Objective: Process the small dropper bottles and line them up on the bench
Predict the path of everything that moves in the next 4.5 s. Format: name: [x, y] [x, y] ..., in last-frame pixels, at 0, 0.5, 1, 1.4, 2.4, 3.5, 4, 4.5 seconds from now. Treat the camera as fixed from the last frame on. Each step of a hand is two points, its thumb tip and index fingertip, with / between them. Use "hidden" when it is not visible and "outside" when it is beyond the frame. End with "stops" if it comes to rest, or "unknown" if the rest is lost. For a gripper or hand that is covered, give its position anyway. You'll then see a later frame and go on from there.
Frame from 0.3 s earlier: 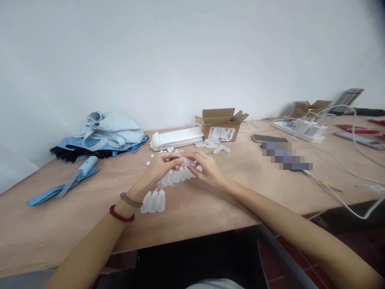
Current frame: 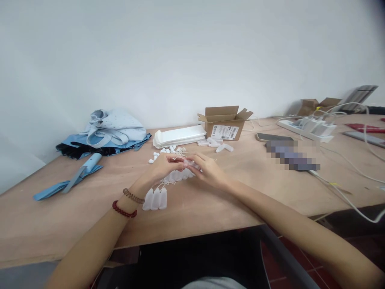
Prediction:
small translucent dropper bottle with needle cap: [188, 163] [191, 162] [190, 165] [178, 185] [170, 199] stops
small translucent uncapped bottle: hidden hidden hidden hidden hidden [219, 147] [215, 144] [211, 144]
small white dropper cap: hidden hidden hidden hidden hidden [179, 145] [177, 136] [182, 135]
left hand: [188, 164]/[189, 163] [188, 163]/[188, 163] [193, 172]/[196, 158] [180, 191]/[184, 177] [167, 205]/[174, 191] [181, 146]/[182, 147] [181, 138]/[181, 138] [185, 138]/[187, 140]
right hand: [189, 167]/[184, 161] [191, 157]/[188, 158] [190, 159]/[186, 160] [180, 180]/[178, 184] [180, 199]/[175, 197] [224, 149]/[217, 147] [221, 148]/[215, 147] [212, 150]/[208, 145]

